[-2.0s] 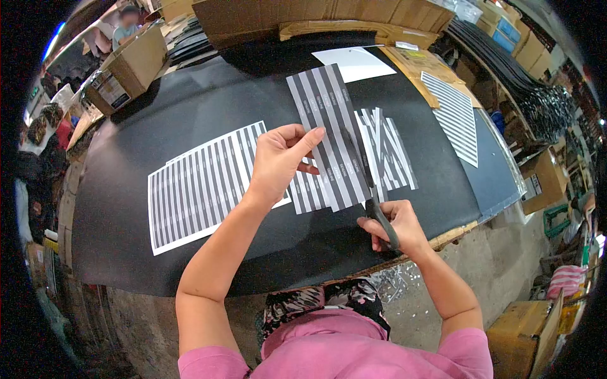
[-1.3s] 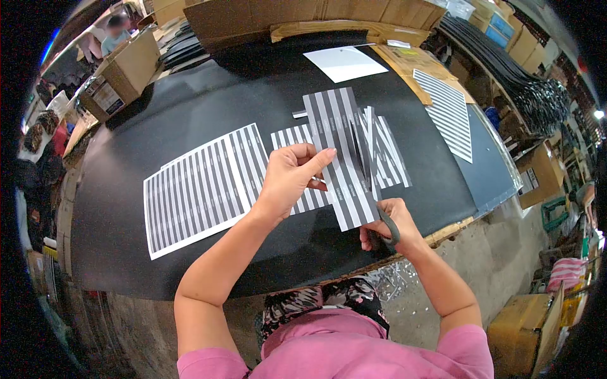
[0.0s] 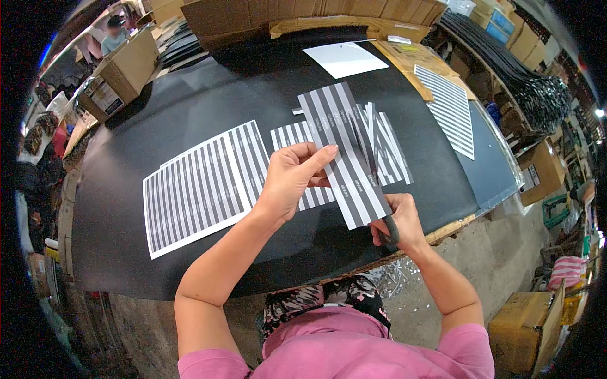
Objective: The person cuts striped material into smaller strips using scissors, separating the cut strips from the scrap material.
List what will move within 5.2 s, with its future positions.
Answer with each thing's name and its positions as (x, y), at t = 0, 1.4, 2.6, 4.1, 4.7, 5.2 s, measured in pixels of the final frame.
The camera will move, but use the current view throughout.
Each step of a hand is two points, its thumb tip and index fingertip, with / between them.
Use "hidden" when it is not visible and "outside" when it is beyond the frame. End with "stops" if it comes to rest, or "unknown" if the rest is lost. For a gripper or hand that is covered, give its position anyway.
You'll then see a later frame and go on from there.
black-handled scissors: (377, 189) (377, 182) (371, 171) (357, 212) stops
narrow grey striped sheet: (343, 153) (351, 167) (352, 169) (297, 118) stops
left hand: (333, 147)/(331, 162) (343, 157)/(337, 172) (346, 161)/(340, 175) (288, 113)/(293, 122) stops
right hand: (368, 214)/(371, 221) (362, 201)/(364, 206) (357, 188)/(357, 189) (345, 245)/(362, 248) stops

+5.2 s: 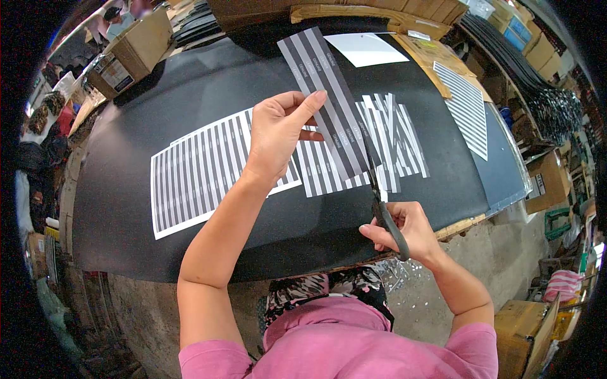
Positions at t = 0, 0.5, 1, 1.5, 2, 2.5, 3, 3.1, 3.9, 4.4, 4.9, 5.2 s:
black-handled scissors: (377, 197) (376, 197) (376, 198) (378, 197) (379, 196) (383, 189) (387, 184) (387, 184) (388, 185) (388, 185) (379, 178) (383, 181)
narrow grey striped sheet: (331, 100) (330, 101) (330, 101) (330, 100) (329, 98) (340, 100) (358, 116) (358, 116) (358, 119) (359, 125) (353, 124) (357, 134)
left hand: (323, 95)/(325, 105) (322, 96)/(325, 105) (323, 97)/(326, 105) (323, 95)/(326, 104) (321, 94)/(324, 103) (330, 104)/(330, 114) (351, 121)/(349, 134) (351, 121)/(348, 135) (351, 121)/(348, 135) (351, 123)/(349, 137) (342, 117)/(339, 126) (346, 123)/(343, 131)
right hand: (363, 230)/(377, 235) (363, 230)/(376, 234) (363, 229)/(377, 235) (364, 227)/(381, 236) (366, 221)/(384, 236) (370, 217)/(385, 231) (371, 206)/(380, 215) (371, 205)/(380, 215) (372, 201)/(381, 215) (374, 203)/(384, 215) (374, 209)/(385, 220) (375, 211)/(381, 219)

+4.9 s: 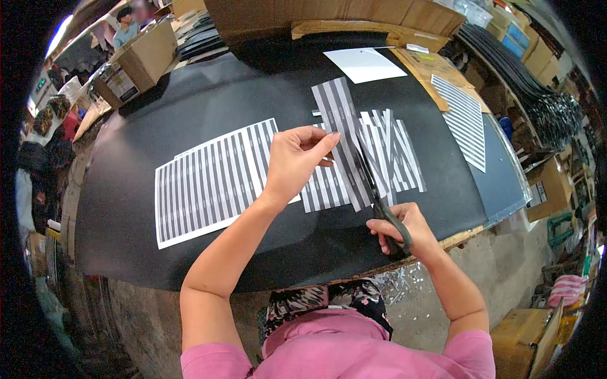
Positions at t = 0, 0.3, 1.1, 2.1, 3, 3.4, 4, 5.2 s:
black-handled scissors: (375, 194) (378, 197) (378, 202) (392, 196) (393, 195) (392, 194) (393, 194) (389, 187)
narrow grey striped sheet: (348, 142) (352, 152) (351, 156) (372, 177) (374, 179) (374, 178) (374, 177) (372, 193)
left hand: (337, 136)/(335, 144) (341, 141)/(339, 149) (339, 142)/(335, 152) (362, 163)/(358, 174) (364, 164)/(360, 175) (365, 163)/(360, 174) (364, 163)/(359, 174) (356, 155)/(355, 163)
right hand: (369, 223)/(380, 234) (370, 226)/(377, 233) (367, 231)/(372, 237) (372, 225)/(372, 222) (376, 223)/(378, 222) (377, 225)/(379, 225) (379, 224)/(381, 226) (371, 214)/(373, 214)

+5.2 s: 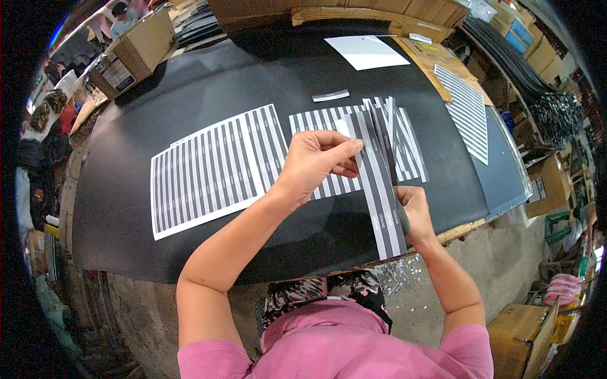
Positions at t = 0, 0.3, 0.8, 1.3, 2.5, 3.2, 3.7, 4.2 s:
black-handled scissors: (393, 176) (392, 175) (391, 180) (411, 153) (384, 201) stops
narrow grey striped sheet: (376, 182) (373, 180) (330, 123) (366, 127) (353, 105) stops
left hand: (360, 142)/(358, 150) (358, 140)/(356, 149) (306, 93)/(311, 100) (353, 135)/(355, 145) stops
right hand: (374, 204)/(375, 204) (372, 202)/(374, 202) (380, 204)/(380, 217) (385, 177)/(388, 183) (367, 231)/(379, 235) (366, 230)/(380, 235) (368, 227)/(384, 239) (369, 223)/(382, 237)

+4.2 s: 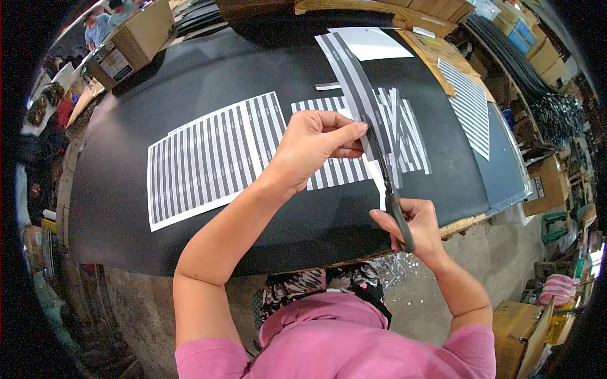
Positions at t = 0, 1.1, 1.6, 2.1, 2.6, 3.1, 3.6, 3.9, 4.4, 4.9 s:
black-handled scissors: (390, 191) (389, 187) (388, 188) (391, 189) (391, 188) (388, 187) (387, 183) (386, 183) (387, 183) (382, 178)
narrow grey striped sheet: (361, 95) (369, 112) (369, 116) (370, 118) (369, 121) (364, 128) (369, 138) (369, 139) (368, 139) (363, 139)
left hand: (363, 125)/(362, 133) (358, 119)/(358, 125) (362, 126)/(361, 131) (360, 127)/(360, 132) (361, 128)/(359, 133) (354, 121)/(352, 129) (362, 131)/(358, 140) (362, 131)/(358, 140) (362, 131)/(358, 140) (346, 114)/(346, 120)

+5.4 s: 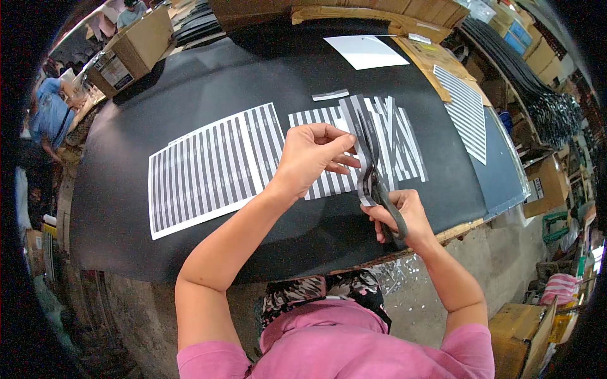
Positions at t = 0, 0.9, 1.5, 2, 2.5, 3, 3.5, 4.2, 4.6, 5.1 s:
black-handled scissors: (376, 180) (376, 180) (369, 181) (365, 176) (365, 175) (366, 174) (430, 182) (425, 197) (417, 199) (418, 198)
narrow grey striped sheet: (362, 150) (362, 148) (352, 153) (354, 152) (353, 153) (353, 154) (348, 159) (369, 166) stops
wide grey and white striped sheet: (326, 175) (326, 175) (326, 175) (326, 175) (326, 175) (326, 175) (326, 175) (326, 175) (369, 154) (411, 146)
left hand: (351, 137)/(351, 141) (351, 136)/(351, 141) (336, 121)/(337, 128) (339, 126)/(339, 133) (340, 126)/(340, 132) (338, 125)/(338, 130) (328, 129)/(327, 133) (314, 132)/(304, 102) (308, 134)/(297, 105) (322, 128)/(320, 129)
right hand: (365, 208)/(376, 220) (369, 207)/(378, 220) (364, 209)/(370, 216) (357, 198)/(364, 207) (357, 197)/(368, 211) (358, 194)/(369, 210) (418, 193)/(430, 200) (428, 221)/(444, 215) (422, 218)/(438, 214) (423, 215)/(438, 214)

